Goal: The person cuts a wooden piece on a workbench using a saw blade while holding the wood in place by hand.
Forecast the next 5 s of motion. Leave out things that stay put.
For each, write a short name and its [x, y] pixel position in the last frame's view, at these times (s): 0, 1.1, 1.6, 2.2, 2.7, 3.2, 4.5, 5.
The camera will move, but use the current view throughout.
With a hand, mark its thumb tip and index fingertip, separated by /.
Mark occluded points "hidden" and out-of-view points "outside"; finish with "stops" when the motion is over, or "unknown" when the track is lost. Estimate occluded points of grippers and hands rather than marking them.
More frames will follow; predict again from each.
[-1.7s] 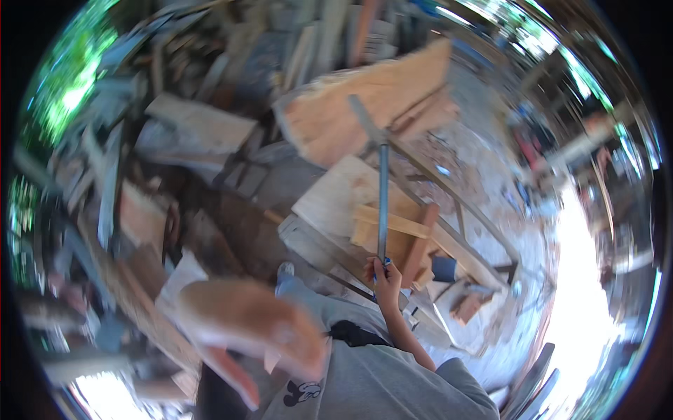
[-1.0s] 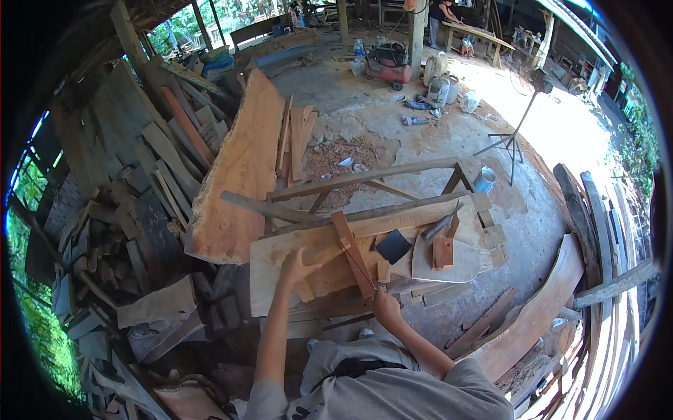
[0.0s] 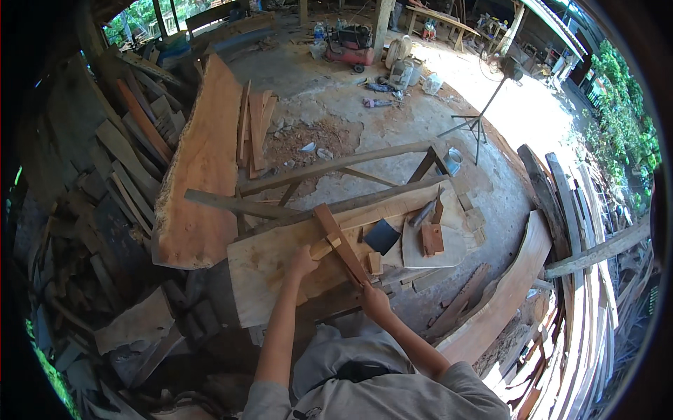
thin metal saw blade: [349, 265] [349, 305] [333, 304] [313, 273] [342, 316] [330, 300] [329, 296] [324, 286]
light yellowish wooden stick: [309, 255] [305, 276] [297, 283] stops
left hand: [317, 262]/[309, 251] [314, 285]/[305, 272] [306, 296]/[302, 290] [307, 296]/[300, 286] [310, 290]/[301, 281] [308, 293]/[301, 285] stops
right hand: [363, 294]/[365, 288] [368, 333]/[370, 329] [346, 328]/[347, 325] [325, 302]/[327, 301] [354, 342]/[355, 337] [342, 326]/[343, 322] [339, 320]/[342, 317] [335, 315]/[337, 311]

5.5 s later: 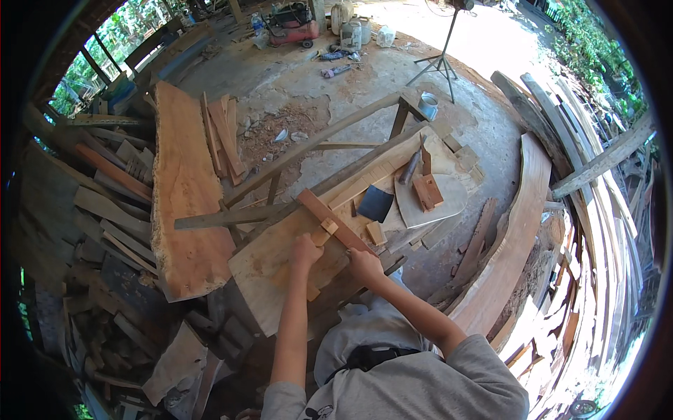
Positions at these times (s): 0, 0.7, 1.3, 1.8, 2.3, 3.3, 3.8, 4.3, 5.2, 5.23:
thin metal saw blade: [330, 233] [343, 241] [355, 253] [329, 229] [370, 263] [320, 216] [372, 266] [348, 245] [338, 236] [344, 240]
right hand: [352, 260]/[354, 255] [364, 267]/[365, 264] [376, 280]/[377, 277] [348, 249]/[350, 249] [389, 282]/[391, 280] [346, 249]/[348, 248] [391, 286]/[395, 288] [368, 265]/[372, 267] [359, 258]/[361, 256] [365, 263]/[366, 259]

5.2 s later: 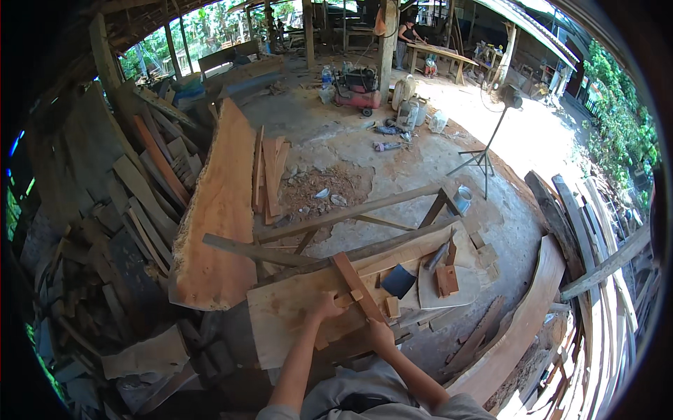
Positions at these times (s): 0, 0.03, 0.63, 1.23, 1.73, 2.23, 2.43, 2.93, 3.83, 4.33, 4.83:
thin metal saw blade: [354, 300] [359, 306] [362, 317] [369, 328] [356, 306] [350, 296] [371, 325] [352, 303] [362, 312] [353, 296] [370, 320]
right hand: [368, 325]/[369, 323] [372, 330]/[373, 327] [375, 339]/[380, 341] [382, 350]/[385, 350] [373, 334]/[375, 331] [365, 325]/[368, 321] [383, 351]/[382, 344] [371, 331]/[371, 328] [376, 338]/[379, 338] [371, 324]/[372, 323] [383, 343]/[384, 340]

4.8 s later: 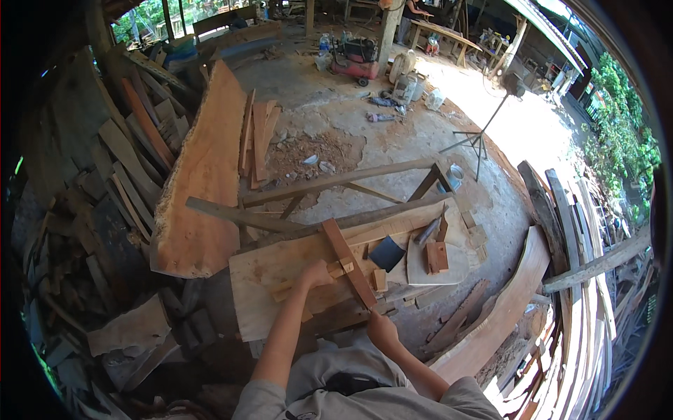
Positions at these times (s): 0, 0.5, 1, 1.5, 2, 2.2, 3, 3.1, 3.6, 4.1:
thin metal saw blade: [356, 291] [358, 296] [336, 257] [359, 298] [358, 298] [351, 286] [339, 263] [343, 270] [335, 258] [330, 255]
right hand: [369, 316]/[370, 314] [371, 320]/[373, 320] [351, 290]/[353, 289] [372, 322]/[373, 320] [368, 318]/[369, 317] [363, 310]/[365, 311] [355, 294]/[356, 294] [355, 297]/[358, 296] [348, 289]/[350, 287] [342, 284]/[343, 283]

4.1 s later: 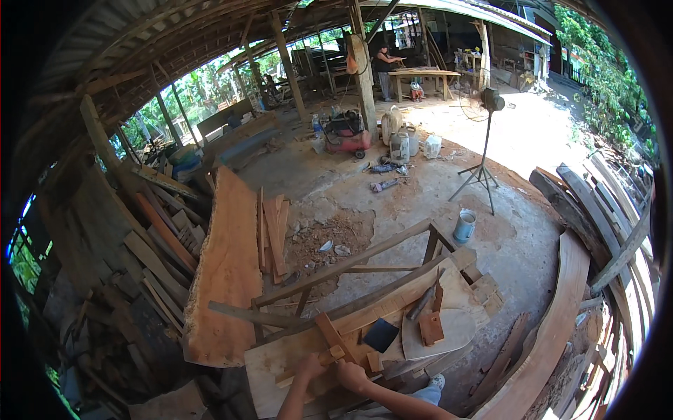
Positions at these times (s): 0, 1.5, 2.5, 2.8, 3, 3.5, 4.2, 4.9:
thin metal saw blade: [327, 343] [353, 369] [354, 369] [328, 338] [334, 345] [333, 344] [334, 347] [346, 361]
right hand: [341, 368]/[343, 366] [369, 389]/[373, 387] [370, 391]/[371, 387] [345, 364]/[347, 361] [350, 366]/[352, 364] [352, 369]/[354, 368] [351, 373]/[355, 372] [362, 383]/[365, 382]

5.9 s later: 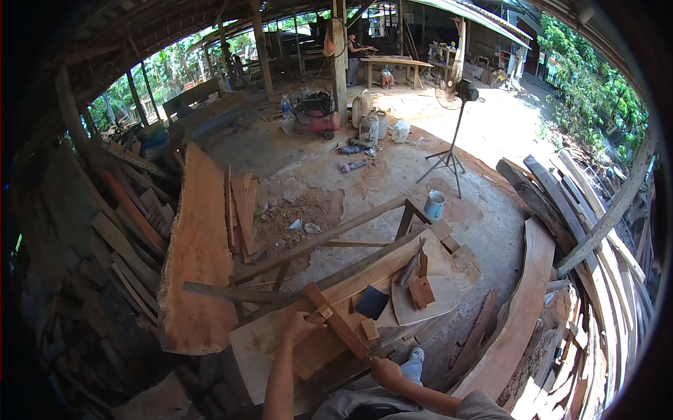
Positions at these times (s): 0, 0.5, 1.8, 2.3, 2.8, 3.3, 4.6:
thin metal saw blade: [348, 340] [337, 331] [332, 325] [342, 333] [342, 335] [337, 330] [322, 311]
right hand: [375, 365]/[376, 365] [358, 354]/[359, 354] [351, 344]/[354, 347] [357, 349]/[360, 350] [357, 352]/[360, 352] [354, 348]/[357, 349] [335, 327]/[339, 330]

